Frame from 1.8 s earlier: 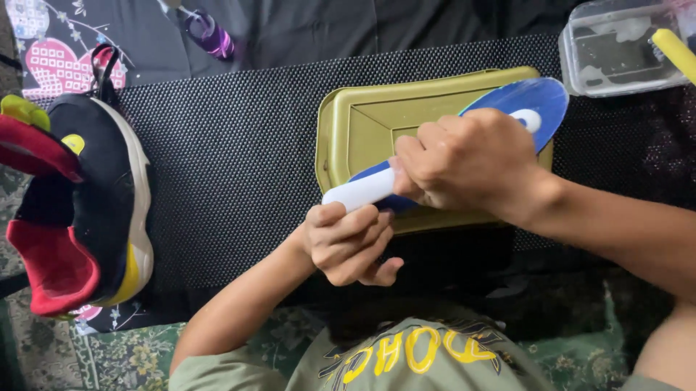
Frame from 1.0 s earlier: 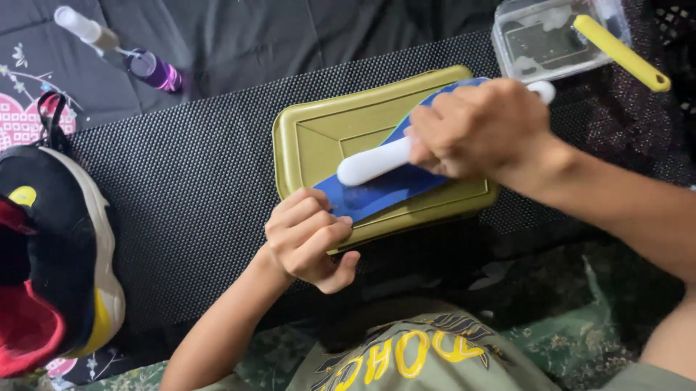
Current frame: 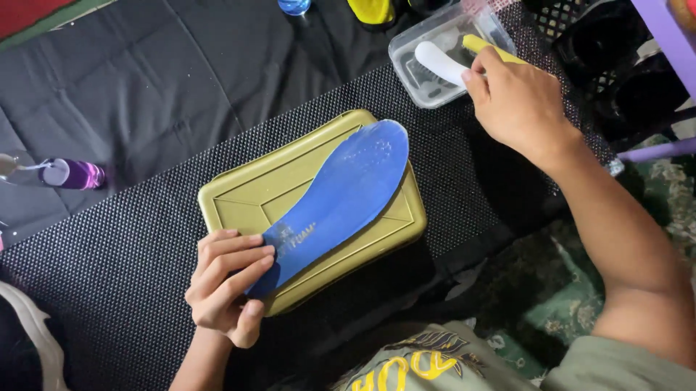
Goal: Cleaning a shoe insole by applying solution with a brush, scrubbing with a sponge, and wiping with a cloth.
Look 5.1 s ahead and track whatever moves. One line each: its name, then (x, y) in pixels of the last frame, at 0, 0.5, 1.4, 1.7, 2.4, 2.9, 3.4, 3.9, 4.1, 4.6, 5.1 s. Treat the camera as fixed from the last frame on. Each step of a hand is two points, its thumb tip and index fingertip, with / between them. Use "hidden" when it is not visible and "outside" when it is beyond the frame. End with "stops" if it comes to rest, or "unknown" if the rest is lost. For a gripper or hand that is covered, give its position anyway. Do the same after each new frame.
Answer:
white scrub brush: (486, 85) (487, 82) (477, 100) (395, 164) (375, 169) (420, 121) (455, 81) (436, 99) (473, 88) (414, 149) (434, 148)
left hand: (253, 307)/(270, 264) (259, 298)/(267, 262) (273, 305)/(278, 260) (277, 298)/(277, 262) stops
right hand: (470, 74)/(482, 75) (476, 69)/(481, 74) (471, 79)/(487, 107) (365, 147)/(399, 163) (347, 159)/(377, 164) (395, 113)/(420, 123) (431, 59)/(465, 76) (414, 81)/(434, 96) (453, 70)/(480, 86) (387, 137)/(413, 146) (404, 135)/(436, 147)

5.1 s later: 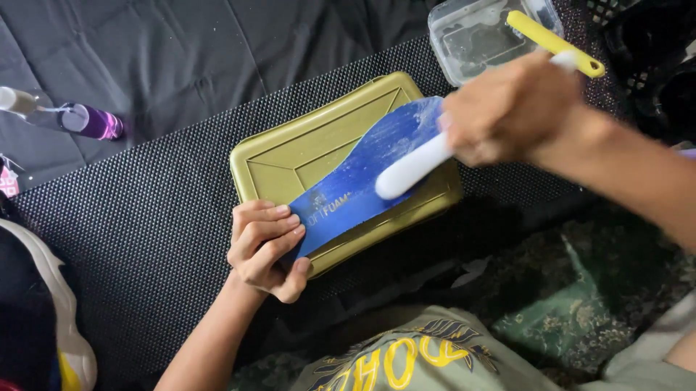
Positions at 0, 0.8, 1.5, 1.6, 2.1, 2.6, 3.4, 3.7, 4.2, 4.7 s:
blue and green shoe insole: (359, 185) (358, 178) (349, 179) (349, 178) (335, 184) (340, 188) (351, 180) (355, 191) (358, 183) (359, 184)
white scrub brush: (475, 126) (404, 185) (395, 192) (397, 188) (379, 196) (407, 182) (353, 190) (446, 141) (409, 152) (402, 146)
left hand: (303, 261)/(302, 231) (301, 260)/(299, 233) (298, 265)/(297, 234) (297, 265)/(289, 239) (288, 270)/(269, 245) (292, 266)/(265, 242) (303, 275)/(302, 255) (299, 270)/(298, 257) (303, 264)/(300, 254) (303, 264)/(300, 252)
right hand: (446, 109)/(476, 125) (376, 171)/(405, 179) (370, 176)/(396, 186) (374, 172)/(401, 183) (352, 184)/(376, 190) (376, 169)/(408, 179) (327, 174)/(356, 184) (419, 122)/(452, 134) (387, 135)/(414, 147) (378, 134)/(403, 144)

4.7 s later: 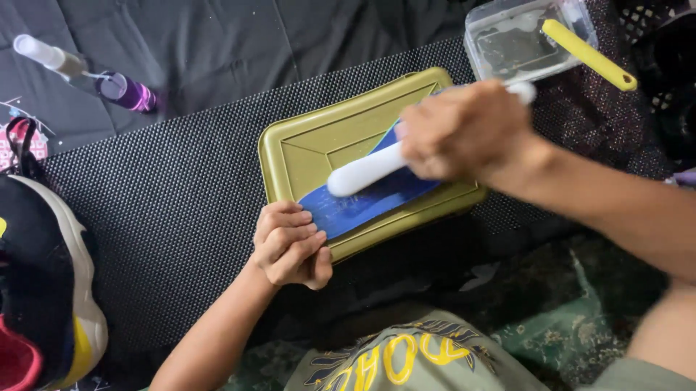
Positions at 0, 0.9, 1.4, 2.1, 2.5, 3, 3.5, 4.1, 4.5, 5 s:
white scrub brush: (431, 140) (446, 124) (457, 133) (493, 129) (538, 123) (424, 173) (445, 161) (468, 147) (385, 169) (519, 114)
left hand: (324, 248)/(322, 237) (321, 247)/(319, 235) (321, 246)/(328, 223) (322, 245)/(328, 221) (321, 247)/(330, 222) (322, 247)/(320, 225) (319, 251)/(302, 239) (315, 250)/(324, 244) (319, 257)/(330, 235) (320, 252)/(330, 233)
right hand: (408, 126)/(432, 138) (425, 109)/(449, 122) (432, 124)/(451, 131) (463, 109)/(490, 129) (518, 102)/(541, 121) (397, 163)/(421, 168) (413, 150)/(441, 158) (437, 128)/(467, 144) (355, 157)/(385, 163) (486, 91)/(523, 119)

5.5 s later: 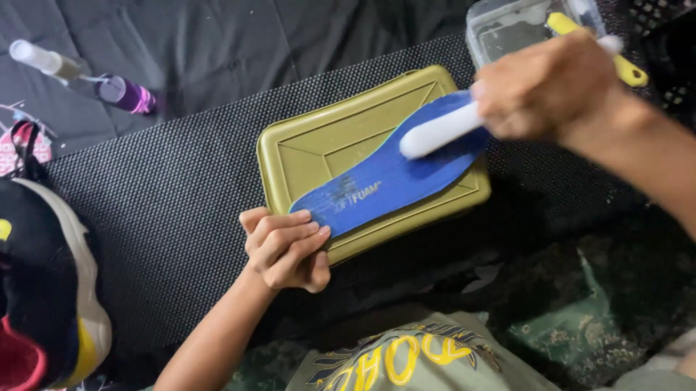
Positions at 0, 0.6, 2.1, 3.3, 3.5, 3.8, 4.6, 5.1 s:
blue and green shoe insole: (391, 172) (387, 177) (414, 167) (395, 165) (385, 162) (382, 160) (395, 162) (398, 162)
white scrub brush: (509, 100) (472, 115) (556, 138) (511, 149) (465, 155) (489, 141) (570, 63) (614, 58)
left hand: (319, 250)/(326, 232) (317, 248)/(323, 230) (381, 230)/(375, 180) (354, 221)/(352, 200) (332, 214)/(344, 203) (330, 214)/(343, 204) (327, 238)/(336, 217) (323, 241)/(337, 214)
right hand: (488, 82)/(509, 100) (449, 99)/(477, 112) (595, 122)/(536, 160) (508, 112)/(526, 149) (433, 127)/(464, 147) (470, 115)/(499, 141) (561, 31)/(579, 57) (619, 21)/(623, 69)

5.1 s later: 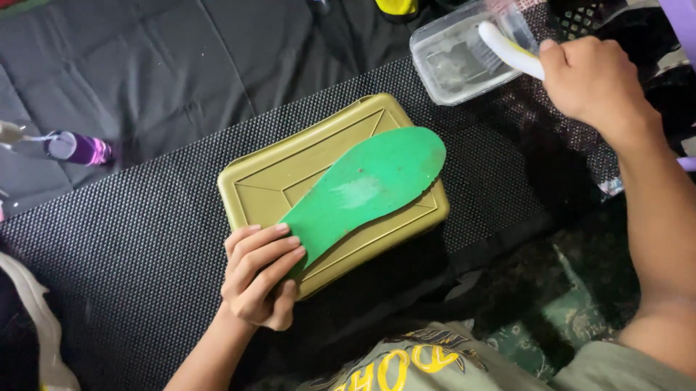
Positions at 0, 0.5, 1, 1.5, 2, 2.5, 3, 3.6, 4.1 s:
blue and green shoe insole: (355, 195) (338, 201) (332, 204) (332, 201) (338, 201) (337, 203) (337, 201) (336, 201) (343, 197)
white scrub brush: (549, 74) (402, 186) (436, 159) (401, 177) (462, 130) (439, 150) (422, 177) (440, 139) (503, 79)
left hand: (288, 283)/(300, 253) (285, 283)/(294, 257) (285, 284)/(293, 256) (284, 284)/(291, 259) stops
right hand: (548, 42)/(559, 83) (383, 160)/(409, 169) (421, 132)/(452, 147) (383, 152)/(412, 167) (448, 94)/(480, 121) (414, 113)/(451, 137) (400, 146)/(433, 161) (422, 99)/(452, 124) (499, 48)/(525, 76)

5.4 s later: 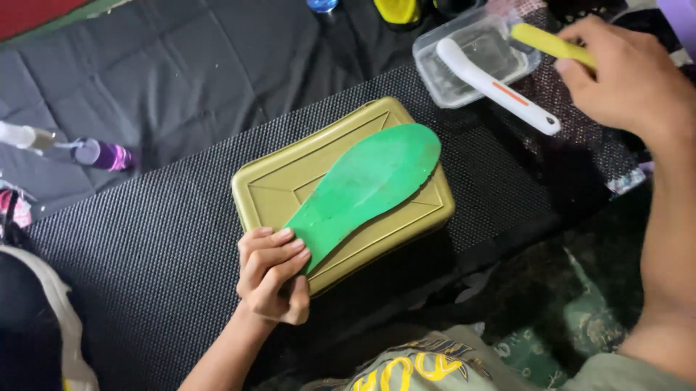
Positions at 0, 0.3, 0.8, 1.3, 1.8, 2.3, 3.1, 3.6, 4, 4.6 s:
yellow brush: (568, 51) (485, 146) (457, 198) (511, 164) (495, 164) (514, 152) (457, 174) (420, 175) (405, 165) (440, 157)
right hand: (568, 64)/(569, 41) (495, 145)/(500, 113) (460, 183)/(454, 168) (475, 164)/(475, 148) (464, 166)/(466, 153) (477, 150)/(477, 142) (447, 163)/(454, 151) (429, 159)/(433, 149) (418, 138)/(421, 129) (445, 136)/(442, 135)

